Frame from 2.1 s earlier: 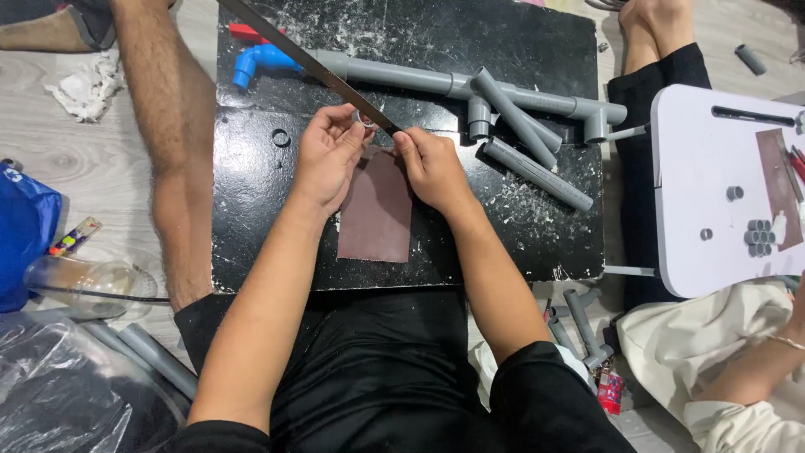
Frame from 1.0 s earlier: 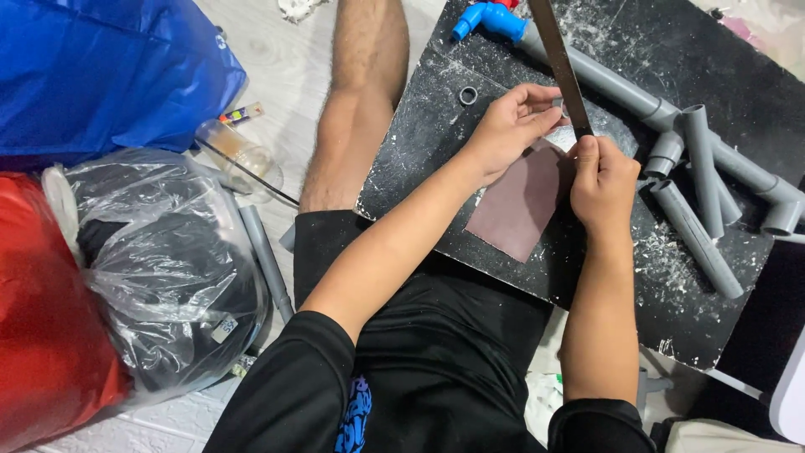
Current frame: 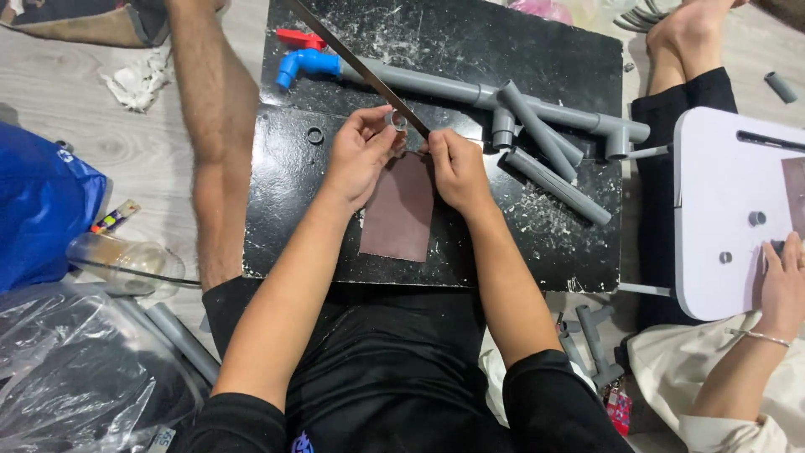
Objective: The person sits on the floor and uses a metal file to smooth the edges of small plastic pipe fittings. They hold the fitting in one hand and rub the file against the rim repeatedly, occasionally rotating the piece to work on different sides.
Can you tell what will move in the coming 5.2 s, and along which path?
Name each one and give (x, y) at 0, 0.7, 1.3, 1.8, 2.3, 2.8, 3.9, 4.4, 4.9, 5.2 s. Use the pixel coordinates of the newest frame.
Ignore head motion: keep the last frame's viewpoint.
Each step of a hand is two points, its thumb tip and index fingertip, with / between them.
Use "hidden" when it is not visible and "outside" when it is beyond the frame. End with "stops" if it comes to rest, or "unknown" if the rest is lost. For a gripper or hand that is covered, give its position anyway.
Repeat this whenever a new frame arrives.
long flat metal file blade: (350, 58) (401, 67) (373, 83) (376, 72) (369, 63) (356, 55) (370, 60) (371, 65) (369, 61) (371, 58)
right hand: (434, 129)/(425, 151) (427, 138)/(436, 141) (425, 142)/(425, 143) (428, 138)/(426, 139) (426, 136)/(427, 134) stops

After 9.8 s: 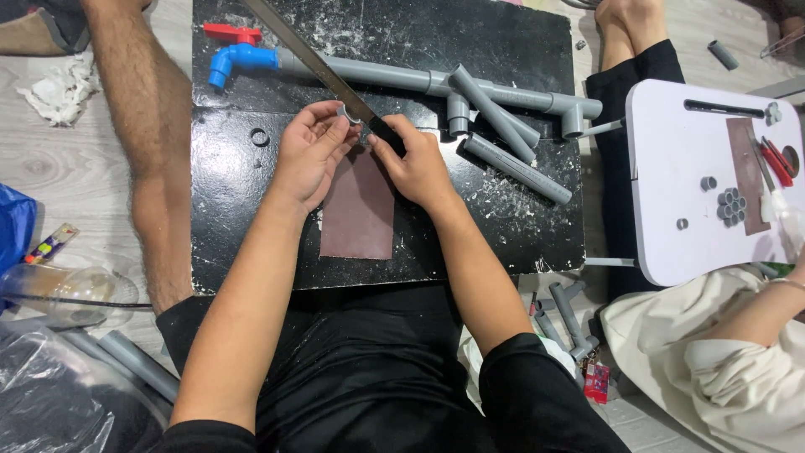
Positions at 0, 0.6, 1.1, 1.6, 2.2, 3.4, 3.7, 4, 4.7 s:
long flat metal file blade: (312, 60) (312, 60) (311, 59) (308, 59) (305, 59) (315, 68) (333, 66) (333, 62) (302, 58)
right hand: (369, 135)/(373, 128) (369, 134)/(372, 128) (368, 134)/(373, 127) (372, 135)/(374, 129) (365, 137)/(371, 115) (376, 132)/(371, 123) (381, 126)/(374, 121) (382, 124)/(376, 123) (379, 132)/(374, 131)

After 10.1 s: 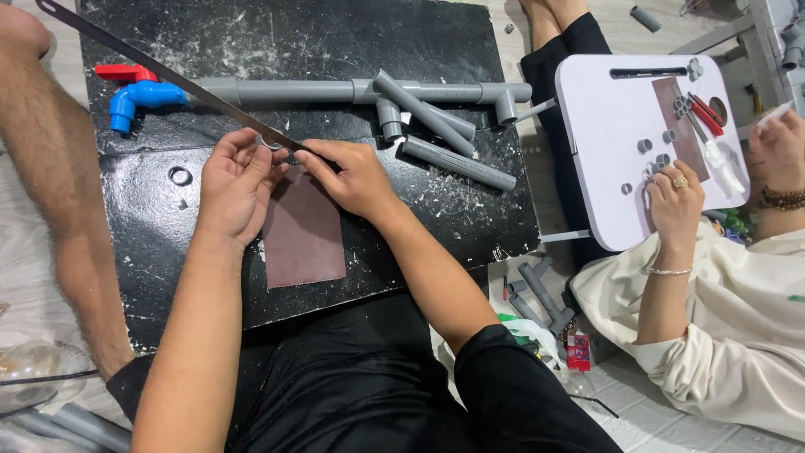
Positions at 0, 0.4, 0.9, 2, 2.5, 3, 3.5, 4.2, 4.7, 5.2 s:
long flat metal file blade: (187, 86) (190, 84) (184, 88) (175, 98) (173, 101) (183, 100) (205, 93) (228, 89) (260, 88) (241, 96)
left hand: (264, 149)/(255, 137) (264, 146)/(256, 135) (263, 146)/(256, 135) (267, 150)/(256, 137) (264, 153)/(256, 138) (263, 150)/(254, 138) (262, 147)/(255, 130) (270, 145)/(268, 123) stops
right hand: (300, 154)/(297, 146) (301, 154)/(297, 146) (307, 144)/(297, 150) (299, 157)/(304, 156) (291, 162)/(300, 158) (301, 159)/(307, 152) (312, 154)/(310, 166) (315, 147)/(330, 186) (325, 142)/(328, 168) (322, 149)/(328, 180)

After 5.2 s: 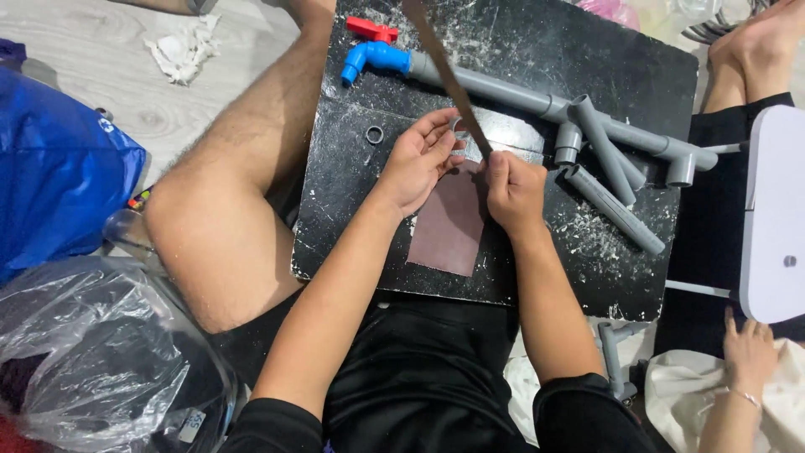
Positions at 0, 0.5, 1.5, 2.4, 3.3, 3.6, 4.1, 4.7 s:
long flat metal file blade: (449, 79) (439, 71) (450, 78) (441, 88) (432, 69) (428, 75) (442, 70) (442, 66)
left hand: (452, 134)/(455, 113) (452, 133)/(455, 113) (456, 135)/(458, 116) (446, 151)/(448, 131) (450, 137)/(450, 122) (453, 137)/(454, 120) stops

